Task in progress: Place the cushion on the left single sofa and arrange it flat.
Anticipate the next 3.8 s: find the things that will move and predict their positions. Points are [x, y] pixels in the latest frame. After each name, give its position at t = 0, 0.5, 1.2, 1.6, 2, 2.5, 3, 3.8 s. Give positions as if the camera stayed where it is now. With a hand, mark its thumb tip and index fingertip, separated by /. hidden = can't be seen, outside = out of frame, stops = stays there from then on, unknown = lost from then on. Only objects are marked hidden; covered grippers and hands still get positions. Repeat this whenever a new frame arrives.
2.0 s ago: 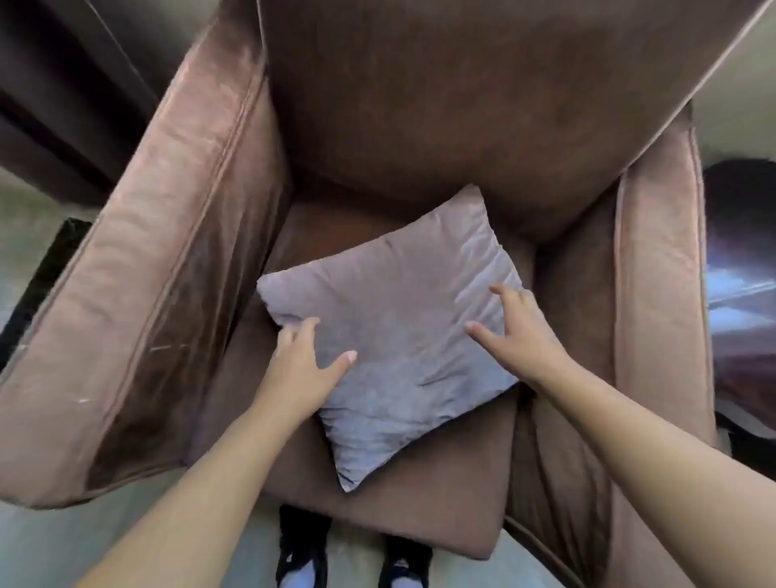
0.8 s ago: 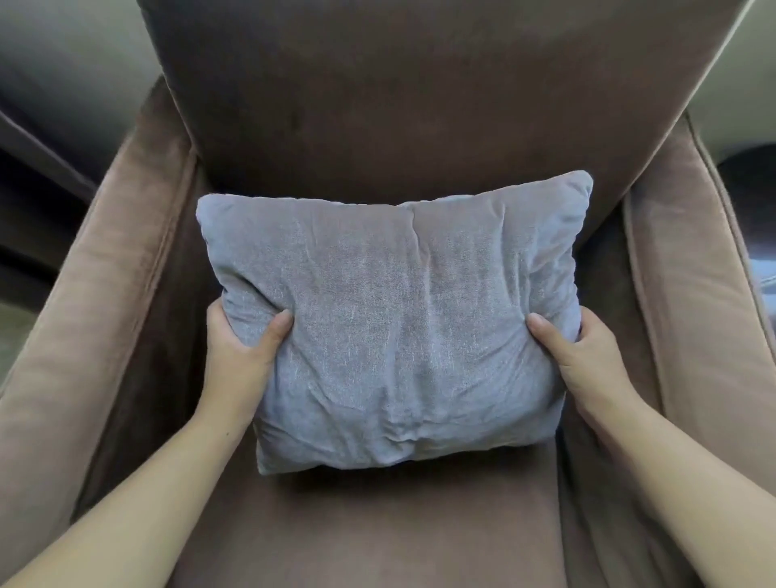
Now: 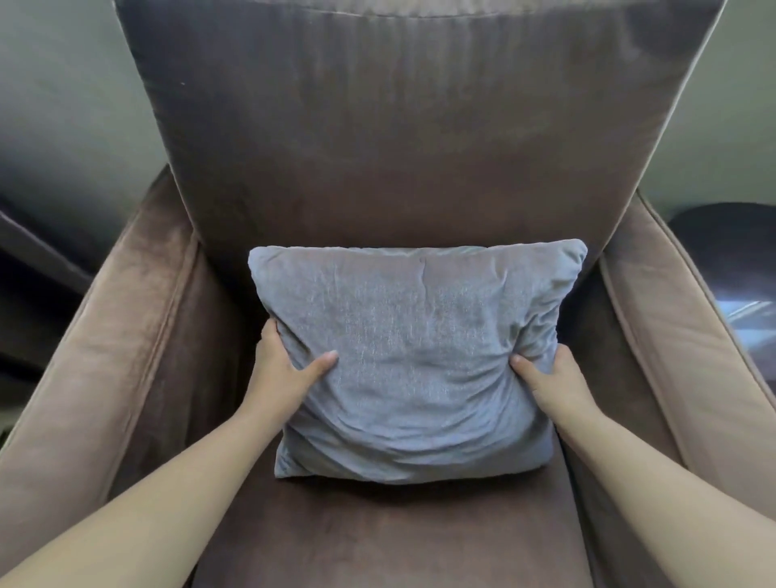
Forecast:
wrinkled gray velvet cushion: [416, 360] [424, 359] [413, 364] [409, 386] [407, 386] [397, 378] [404, 378] [414, 383]
left hand: [341, 350]/[282, 309] [378, 361]/[359, 300] [391, 350]/[378, 294] [487, 353]/[494, 298] [489, 340]/[473, 265] [528, 364]/[537, 316] [469, 384]/[478, 339] [352, 434]/[285, 400]
right hand: [509, 354]/[526, 346] [484, 349]/[510, 302] [445, 346]/[463, 291] [466, 401]/[516, 348] [486, 429]/[544, 391] [487, 431]/[543, 400] [485, 436]/[544, 399] [313, 342]/[317, 280]

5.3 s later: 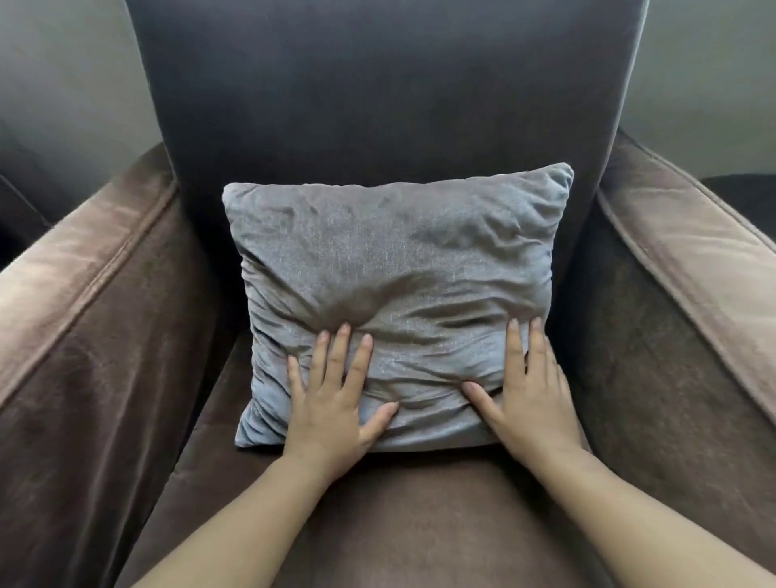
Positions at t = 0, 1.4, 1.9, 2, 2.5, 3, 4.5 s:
wrinkled gray velvet cushion: [398, 313] [328, 278] [315, 264] [312, 267] [343, 269] [376, 255] [437, 275]
left hand: [393, 402]/[365, 335] [232, 435]/[238, 418] [227, 461]/[212, 469] [226, 461]/[211, 468] [217, 431]/[213, 414] [247, 164]/[222, 169] [534, 139]/[529, 147]
right hand: [465, 378]/[518, 320] [216, 193]/[230, 176] [221, 143]/[237, 150] [222, 141]/[238, 146] [301, 190]/[302, 172] [527, 163]/[558, 166] [558, 468]/[559, 474]

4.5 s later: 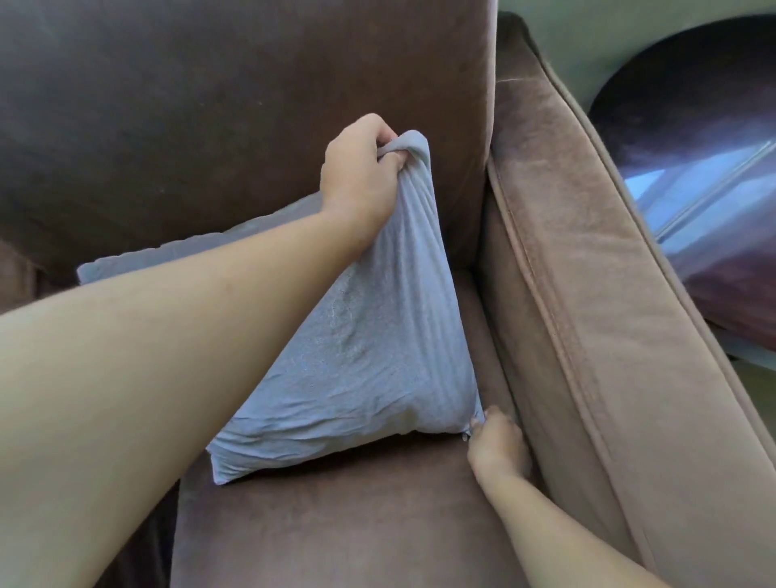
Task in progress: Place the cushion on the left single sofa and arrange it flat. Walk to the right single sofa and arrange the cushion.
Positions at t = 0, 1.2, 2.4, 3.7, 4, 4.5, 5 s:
wrinkled gray velvet cushion: [327, 327] [284, 346] hidden hidden hidden hidden hidden
left hand: [394, 148]/[392, 155] [271, 400]/[222, 330] unknown
right hand: [478, 425]/[480, 427] [353, 379]/[338, 296] unknown

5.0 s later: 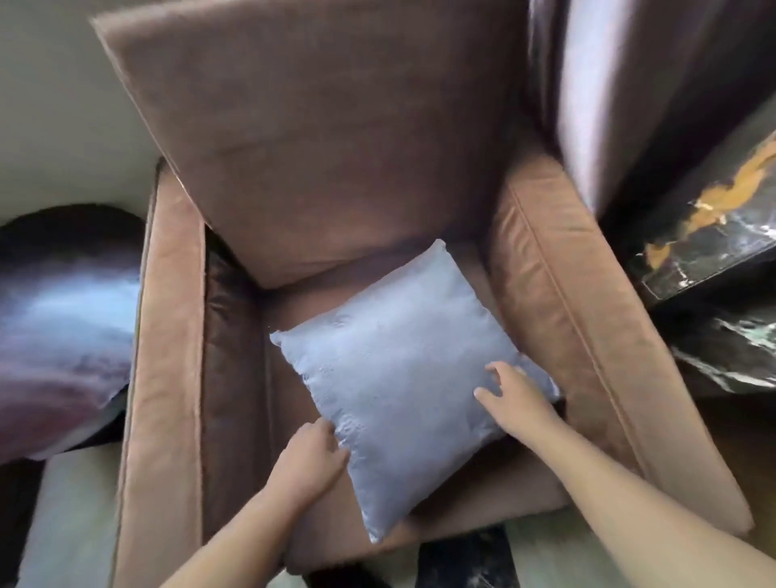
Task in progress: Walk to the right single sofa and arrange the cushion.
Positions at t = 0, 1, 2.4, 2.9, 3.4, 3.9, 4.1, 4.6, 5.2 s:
shiny silver cushion: [406, 376] [375, 302] [365, 259] [368, 255] [367, 263] [369, 265] [369, 264] [376, 269] [357, 286]
left hand: [347, 445]/[340, 440] [319, 312]/[303, 293] [390, 272]/[399, 221] [417, 262]/[428, 212] [386, 269]/[366, 222] [337, 326]/[283, 309] [339, 339]/[300, 329] [336, 358]/[310, 357] [300, 378]/[306, 376]
right hand: [476, 392]/[489, 372] [436, 280]/[441, 280] [406, 248]/[452, 223] [424, 314]/[465, 296] [431, 323]/[463, 290] [290, 262]/[288, 206] [286, 267]/[285, 204] [288, 271]/[285, 212] [240, 206]/[254, 205]

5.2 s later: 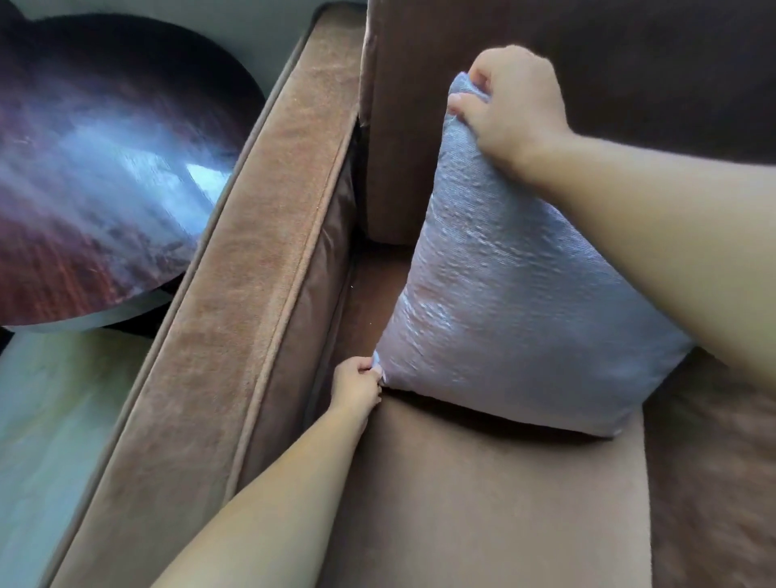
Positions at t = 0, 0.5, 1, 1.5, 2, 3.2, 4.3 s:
shiny silver cushion: [533, 291] [531, 283] [568, 282] [572, 286] [585, 284] [591, 307] [576, 281]
left hand: [377, 368]/[386, 368] [370, 374]/[366, 385] [455, 156]/[448, 168] [463, 99]/[465, 105] [436, 117]/[429, 96] outside/[749, 167] [533, 307]/[532, 204]
right hand: [456, 92]/[475, 101] [474, 83]/[490, 97] [585, 171]/[596, 159] outside/[763, 220] outside [613, 436]/[624, 453] [591, 323]/[663, 224]

